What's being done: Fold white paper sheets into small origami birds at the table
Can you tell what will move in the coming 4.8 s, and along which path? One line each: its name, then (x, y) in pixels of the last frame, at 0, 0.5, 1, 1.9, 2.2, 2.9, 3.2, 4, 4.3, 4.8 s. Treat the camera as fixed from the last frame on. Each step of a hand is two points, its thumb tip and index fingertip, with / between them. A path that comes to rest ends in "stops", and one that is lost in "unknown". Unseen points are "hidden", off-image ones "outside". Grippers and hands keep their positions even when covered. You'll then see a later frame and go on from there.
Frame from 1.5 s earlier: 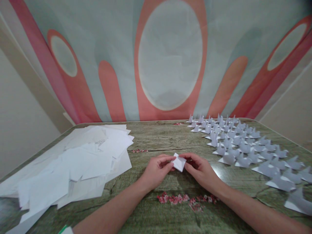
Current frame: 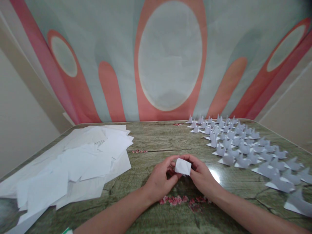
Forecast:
small folded white origami paper: (183, 167) (185, 169) (177, 165) (175, 170) stops
left hand: (180, 177)/(182, 159) (182, 179)/(183, 161) (175, 171)/(177, 156) (174, 173)/(177, 165) (173, 172)/(177, 165) (176, 172)/(177, 164) (174, 172)/(177, 165) (173, 169)/(176, 164) stops

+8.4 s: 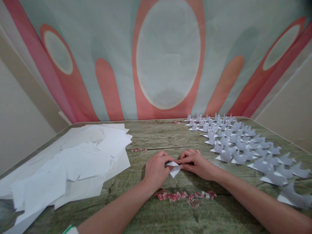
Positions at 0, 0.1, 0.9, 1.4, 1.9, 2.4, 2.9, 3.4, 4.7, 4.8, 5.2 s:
left hand: (172, 166)/(176, 162) (172, 166)/(176, 162) (174, 165)/(177, 162) (174, 169)/(175, 163) (176, 168)/(176, 163) (175, 166)/(175, 163) (176, 167)/(176, 163) (175, 167)/(176, 162) (172, 170)/(177, 167) stops
right hand: (180, 168)/(173, 163) (180, 168)/(173, 163) (176, 165)/(174, 163) (176, 165)/(174, 163) (177, 165)/(173, 163) (177, 166)/(174, 164) (177, 167)/(175, 164) (178, 165)/(175, 164) (179, 167)/(180, 170) stops

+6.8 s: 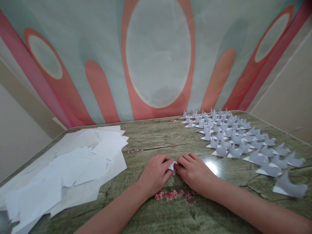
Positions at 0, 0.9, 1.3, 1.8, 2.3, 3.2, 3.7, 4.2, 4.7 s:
right hand: (177, 171)/(176, 170) (178, 171)/(176, 169) (178, 173)/(176, 169) (176, 176)/(176, 171) (182, 165)/(177, 161) (180, 167)/(174, 163) (180, 169)/(174, 166) (181, 180)/(178, 177) (186, 164)/(178, 167)

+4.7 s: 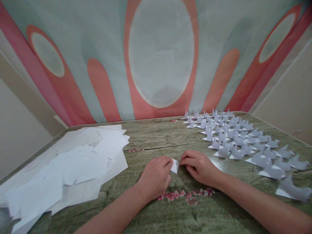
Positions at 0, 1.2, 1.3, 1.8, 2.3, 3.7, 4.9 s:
small folded white origami paper: (175, 166) (171, 168) (170, 167) (170, 165) (168, 167) (172, 167) (173, 166)
left hand: (169, 174)/(175, 164) (163, 166)/(173, 158) (163, 167)/(172, 158) (164, 166)/(166, 160) (164, 165)/(163, 164) (168, 163)/(170, 161) (171, 161)/(173, 161)
right hand: (187, 164)/(180, 167) (178, 168)/(171, 165) (178, 167)/(171, 165) (176, 163)/(171, 163) (173, 165)/(171, 165) (173, 161)/(170, 163) (175, 161)/(171, 161)

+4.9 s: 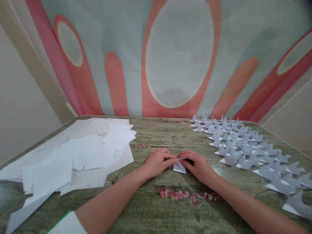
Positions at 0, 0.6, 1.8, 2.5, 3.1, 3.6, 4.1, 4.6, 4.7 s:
left hand: (178, 161)/(179, 161) (180, 161)/(177, 161) (177, 164)/(178, 159) (176, 162)/(178, 162) (175, 164)/(175, 161) (174, 162)/(172, 162) (172, 163)/(175, 160) (176, 165)/(177, 156) (177, 165)/(179, 156)

